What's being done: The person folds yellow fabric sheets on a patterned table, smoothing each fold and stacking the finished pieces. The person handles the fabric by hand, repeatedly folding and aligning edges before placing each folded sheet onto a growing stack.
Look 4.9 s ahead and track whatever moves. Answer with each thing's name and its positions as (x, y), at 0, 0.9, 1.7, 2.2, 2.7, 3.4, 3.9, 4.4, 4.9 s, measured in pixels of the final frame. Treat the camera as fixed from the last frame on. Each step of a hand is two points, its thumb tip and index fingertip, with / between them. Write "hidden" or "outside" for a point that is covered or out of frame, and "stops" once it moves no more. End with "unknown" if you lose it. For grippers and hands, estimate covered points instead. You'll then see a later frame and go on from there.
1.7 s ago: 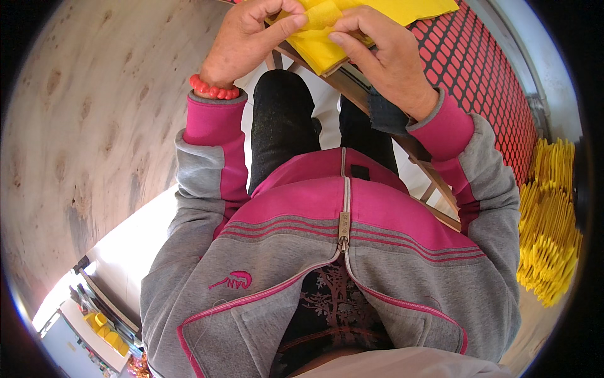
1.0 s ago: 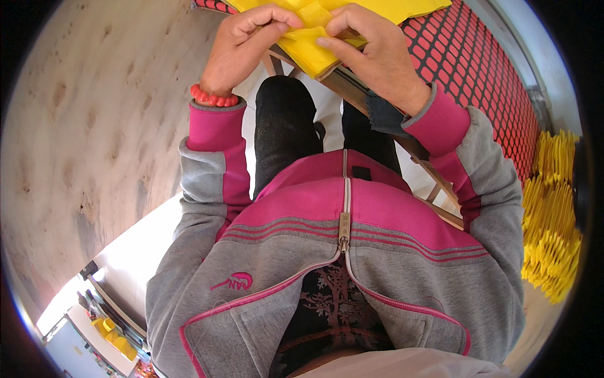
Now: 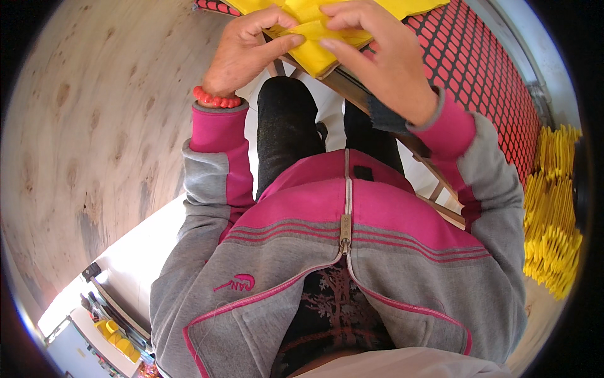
yellow fabric sheets: (311, 21) (332, 12) (316, 31) (314, 31) (311, 31) (314, 29) (314, 30) stops
left hand: (291, 43)/(288, 34) (282, 14)/(276, 15) (287, 39)/(297, 32) (296, 35)/(291, 36) (295, 36)/(292, 35) (297, 38)/(297, 37) (297, 39)/(297, 38) (295, 38)/(295, 39) (288, 40)/(292, 38)
right hand: (332, 46)/(335, 33) (380, 136)/(385, 130) (331, 57)/(332, 49) (332, 62)/(334, 51) (330, 58)/(335, 50) (332, 60)/(334, 50) (328, 57)/(336, 49) stops

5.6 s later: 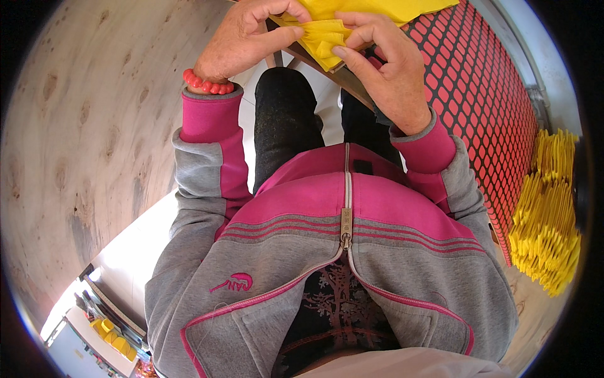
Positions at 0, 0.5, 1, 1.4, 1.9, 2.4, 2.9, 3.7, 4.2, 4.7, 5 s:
yellow fabric sheets: (326, 23) (326, 22) (326, 23) (326, 23) (326, 24) (327, 22) (344, 25) (355, 15) (350, 4) (337, 6) (334, 10)
left hand: (300, 32)/(301, 27) (301, 35)/(301, 27) (303, 39)/(302, 26) (305, 39)/(304, 27) (308, 44)/(306, 28) (309, 47)/(303, 26) (308, 17)/(300, 20) (302, 17)/(308, 20) (302, 11)/(317, 8) (295, 28)/(308, 17) (298, 34)/(307, 24)
right hand: (340, 51)/(352, 46) (340, 51)/(352, 46) (340, 50)/(352, 45) (341, 50)/(352, 46) (340, 49)/(352, 45) (342, 47)/(350, 42) (342, 132)/(344, 123) (391, 128)/(398, 119) (358, 67)/(355, 49) (348, 48)/(347, 38) (345, 47)/(347, 33)

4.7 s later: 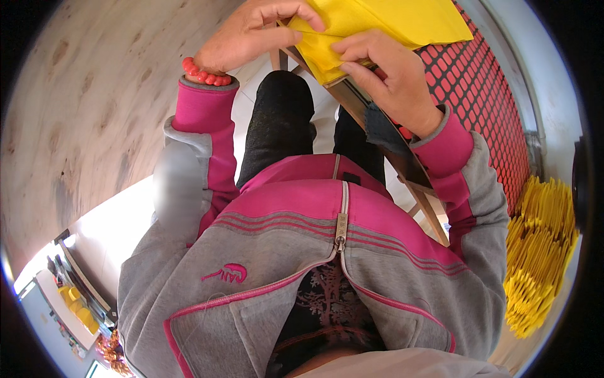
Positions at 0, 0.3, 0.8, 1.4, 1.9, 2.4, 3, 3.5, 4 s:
left hand: (299, 38)/(314, 29) (301, 44)/(312, 36) (313, 33)/(307, 33) (308, 42)/(310, 33) (317, 37)/(311, 34) (316, 37)/(309, 36) (312, 43)/(310, 34) (320, 41)/(312, 41) (313, 40)/(307, 36)

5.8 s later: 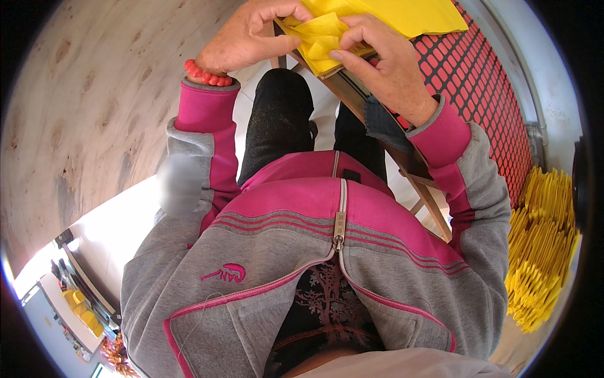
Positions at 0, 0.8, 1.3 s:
yellow fabric sheets: (328, 25) (329, 25) (351, 23)
left hand: (292, 42)/(305, 28) (309, 34)/(305, 33) (311, 9)/(307, 11)
right hand: (335, 55)/(348, 46) (340, 47)/(348, 34) (379, 139)/(382, 126)

